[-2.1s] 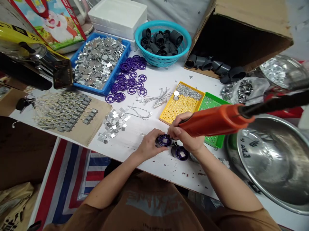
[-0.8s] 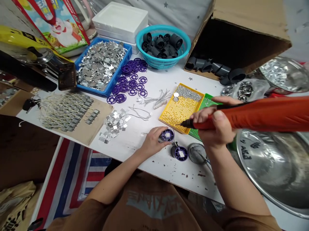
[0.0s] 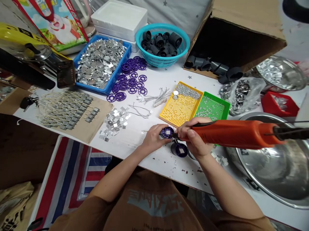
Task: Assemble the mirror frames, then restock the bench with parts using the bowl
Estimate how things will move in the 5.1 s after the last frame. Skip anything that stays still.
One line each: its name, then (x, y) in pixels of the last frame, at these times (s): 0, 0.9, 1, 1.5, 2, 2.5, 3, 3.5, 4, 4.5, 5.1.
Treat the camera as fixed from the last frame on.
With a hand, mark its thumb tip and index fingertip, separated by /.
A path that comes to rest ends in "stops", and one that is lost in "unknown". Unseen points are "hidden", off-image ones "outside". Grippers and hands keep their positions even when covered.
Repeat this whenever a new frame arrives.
orange electric screwdriver: (229, 133) outside outside outside stops
purple round mirror frame assembly: (167, 133) (159, 147) stops
purple round mirror frame assembly: (181, 150) (181, 150) (181, 150) (182, 154) (185, 160) (184, 158) (184, 158) (175, 150) (172, 152) stops
thin blue brush: hidden (225, 179) (225, 179) (234, 184) (233, 184) (239, 195) (232, 188) (234, 178) (231, 180) (228, 176) (230, 175)
small round gray dish: (196, 150) (196, 150) (196, 150) (196, 150) (196, 150) (196, 150) (196, 150) (204, 151) (208, 158) (197, 150) (201, 150)
left hand: (173, 140)/(169, 127) (162, 156)/(165, 141) (167, 159)/(169, 143) (185, 163)/(190, 151) (188, 162)/(190, 159) (204, 194)/(205, 190) (213, 186)/(212, 175) (202, 162)/(204, 151) (201, 183)/(207, 175) (196, 181)/(202, 173) (191, 165)/(196, 153)

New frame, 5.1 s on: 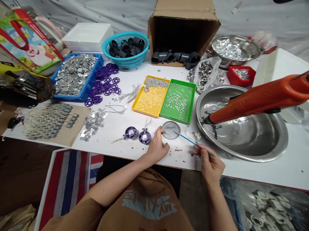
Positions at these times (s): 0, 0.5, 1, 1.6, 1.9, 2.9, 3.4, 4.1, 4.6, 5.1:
purple round mirror frame assembly: (145, 137) (145, 137) (145, 137) (145, 137) (145, 137) (145, 137) (145, 137) (152, 142) stops
thin blue brush: (194, 143) (194, 143) (198, 142) (191, 141) (191, 144) (192, 145) (189, 139) (190, 145) (180, 151) (177, 151)
left hand: (164, 145)/(165, 133) (174, 162)/(181, 152) (185, 155)/(186, 149) (176, 156)/(177, 148) (177, 153)/(179, 146) (165, 157)/(167, 150) (146, 145)/(147, 139) (147, 136)/(148, 134) (149, 146)/(152, 137) (152, 150)/(151, 137)
right hand: (202, 150)/(199, 145) (200, 149)/(197, 143) (202, 148)/(200, 142) (195, 147)/(192, 140) (197, 151)/(195, 145) (201, 148)/(197, 145) (204, 142)/(198, 143) (201, 149)/(198, 145) (189, 155)/(186, 150) (185, 156)/(182, 151)

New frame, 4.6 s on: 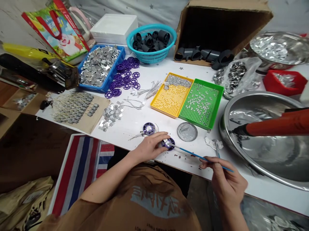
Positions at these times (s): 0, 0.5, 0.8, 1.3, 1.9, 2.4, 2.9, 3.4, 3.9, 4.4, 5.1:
thin blue brush: (202, 158) (199, 157) (198, 158) (199, 158) (200, 159) (199, 155) (194, 162) (199, 156) (201, 157) (200, 157) (194, 163)
right hand: (213, 165)/(210, 159) (207, 165)/(205, 159) (207, 166)/(203, 160) (209, 165)/(205, 160) (209, 167)/(205, 161) (207, 161)/(204, 156) (200, 170)/(195, 164) (207, 162)/(205, 157) (207, 162)/(206, 157) (205, 161)/(204, 157) (200, 170)/(195, 165)

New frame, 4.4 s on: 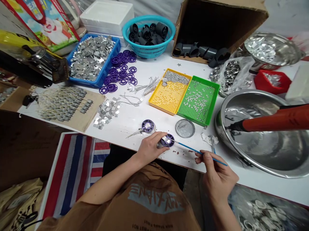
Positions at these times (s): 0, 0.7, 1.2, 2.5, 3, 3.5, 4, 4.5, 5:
thin blue brush: (199, 153) (194, 158) (188, 150) (186, 153) (183, 149) (183, 148) (173, 141) (171, 134) (172, 140)
right hand: (204, 156)/(203, 152) (200, 165)/(196, 160) (194, 157)/(188, 154) (192, 159)/(184, 155) (190, 155)/(180, 152) (189, 154)/(181, 151) (179, 146)/(173, 149) (174, 136)/(172, 138) (171, 143)/(168, 145)

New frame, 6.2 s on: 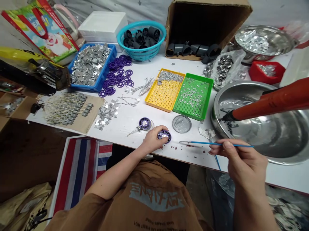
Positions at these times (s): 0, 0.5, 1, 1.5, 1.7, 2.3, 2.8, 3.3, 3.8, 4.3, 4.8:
thin blue brush: (216, 144) (219, 138) (206, 141) (206, 136) (205, 135) (200, 144) (195, 145) (194, 144) (195, 145) (196, 146) (195, 149)
left hand: (167, 138)/(168, 132) (168, 137)/(168, 132) (172, 143)/(168, 131) (190, 154)/(188, 143) (190, 154)/(188, 143) (172, 143)/(166, 126) (171, 140)/(167, 127) stops
right hand: (223, 144)/(220, 141) (225, 139)/(221, 137) (209, 144)/(207, 141) (215, 136)/(211, 137) (216, 134)/(211, 137) (210, 147)/(207, 143) (200, 149)/(197, 145) (199, 149)/(195, 143) (200, 150)/(195, 144) (202, 151)/(198, 146) (201, 155)/(197, 150)

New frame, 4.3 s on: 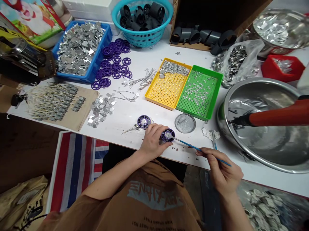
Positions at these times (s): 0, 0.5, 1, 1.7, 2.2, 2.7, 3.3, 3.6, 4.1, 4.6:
purple round mirror frame assembly: (144, 122) (144, 122) (144, 122) (144, 122) (144, 122) (144, 122) (144, 122) (145, 123) (167, 133) (168, 133)
purple round mirror frame assembly: (168, 135) (168, 135) (168, 135) (168, 135) (168, 135) (168, 135) (165, 114) (162, 110) stops
thin blue brush: (201, 151) (200, 155) (202, 150) (199, 150) (201, 151) (202, 149) (212, 142) (208, 143) (209, 138) (209, 137)
left hand: (174, 142)/(169, 129) (174, 142)/(169, 129) (174, 143)/(170, 129) (174, 142)/(169, 129) (174, 143)/(170, 129) (174, 142)/(169, 129) (169, 120)/(166, 108) (153, 130)/(154, 112) (170, 141)/(174, 127) (170, 136)/(173, 132)
right hand: (207, 156)/(204, 151) (206, 161)/(203, 156) (211, 155)/(208, 151) (204, 153)/(202, 150) (208, 156)/(206, 152) (210, 153)/(207, 150) (219, 148)/(215, 144) (213, 149)/(210, 144) (222, 140)/(216, 140) (223, 141)/(216, 141)

